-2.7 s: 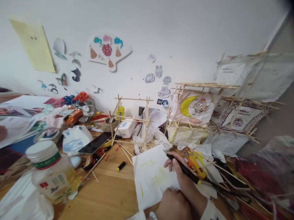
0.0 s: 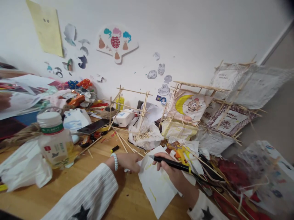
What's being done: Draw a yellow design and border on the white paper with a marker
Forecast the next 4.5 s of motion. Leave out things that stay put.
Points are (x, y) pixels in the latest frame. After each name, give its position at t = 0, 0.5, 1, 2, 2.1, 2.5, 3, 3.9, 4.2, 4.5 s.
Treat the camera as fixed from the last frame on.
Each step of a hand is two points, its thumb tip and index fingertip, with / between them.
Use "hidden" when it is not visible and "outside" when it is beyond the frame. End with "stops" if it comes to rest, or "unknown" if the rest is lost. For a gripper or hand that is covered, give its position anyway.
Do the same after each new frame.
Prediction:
white paper with yellow drawing: (158, 183) (161, 178) stops
black marker with yellow end: (171, 163) (165, 170) (168, 178) (170, 180) (169, 181) (169, 181) (170, 179) stops
right hand: (161, 162)/(156, 159) (152, 174)/(152, 177) (154, 180)/(153, 181) (155, 183)/(153, 183) (155, 183)/(153, 182) (156, 182)/(153, 182) (156, 182)/(154, 182) stops

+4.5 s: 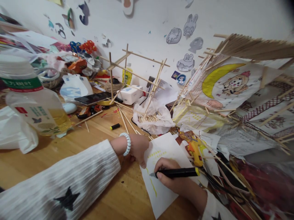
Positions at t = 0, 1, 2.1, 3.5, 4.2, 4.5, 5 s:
white paper with yellow drawing: (165, 170) (165, 170) (165, 170) (161, 189) (152, 189) stops
black marker with yellow end: (176, 173) (176, 172) (181, 167) (207, 175) (164, 161) (163, 162) (161, 164)
right hand: (157, 175)/(156, 175) (158, 174)/(158, 176) (162, 165)/(161, 165) (192, 148)/(187, 141) (149, 156)/(152, 161) (147, 157)/(151, 162) (146, 158)/(149, 162)

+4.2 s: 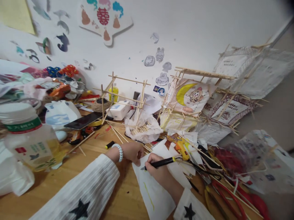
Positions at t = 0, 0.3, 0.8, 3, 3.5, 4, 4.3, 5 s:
black marker with yellow end: (160, 163) (160, 164) (159, 166) (162, 176) (146, 172) (148, 170) stops
plastic bottle of tea: (31, 142) (31, 142) (31, 142) (31, 142) (31, 142) (71, 143) (88, 143) (159, 159)
white bottle cap: (16, 112) (16, 112) (16, 112) (16, 112) (16, 112) (71, 120) (92, 123) (182, 136)
left hand: (138, 167)/(140, 162) (137, 166)/(141, 162) (137, 166)/(141, 162) (135, 147)/(140, 147) outside unknown
right hand: (147, 163)/(150, 167) (146, 164)/(150, 168) (145, 166)/(148, 169) (151, 162)/(147, 161) (149, 162)/(138, 161) (148, 148)/(137, 141) (141, 137)/(138, 123) (193, 126)/(193, 141)

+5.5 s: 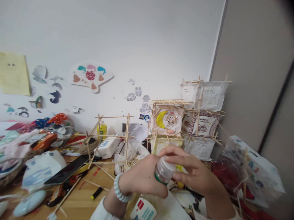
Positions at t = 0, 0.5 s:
plastic bottle of tea: (147, 202) (158, 201)
white bottle cap: (167, 167) (179, 159)
right hand: (173, 181)/(159, 162) (178, 165)/(165, 157)

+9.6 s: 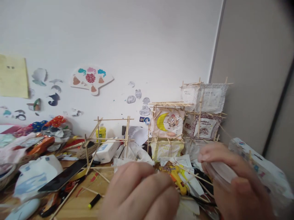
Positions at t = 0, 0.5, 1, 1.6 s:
plastic bottle of tea: hidden (180, 199) (182, 213) (180, 203)
white bottle cap: (220, 174) (183, 190) (185, 202) (180, 188)
right hand: (239, 176)/(208, 163) (188, 207)/(173, 194) outside (172, 194)/(162, 171)

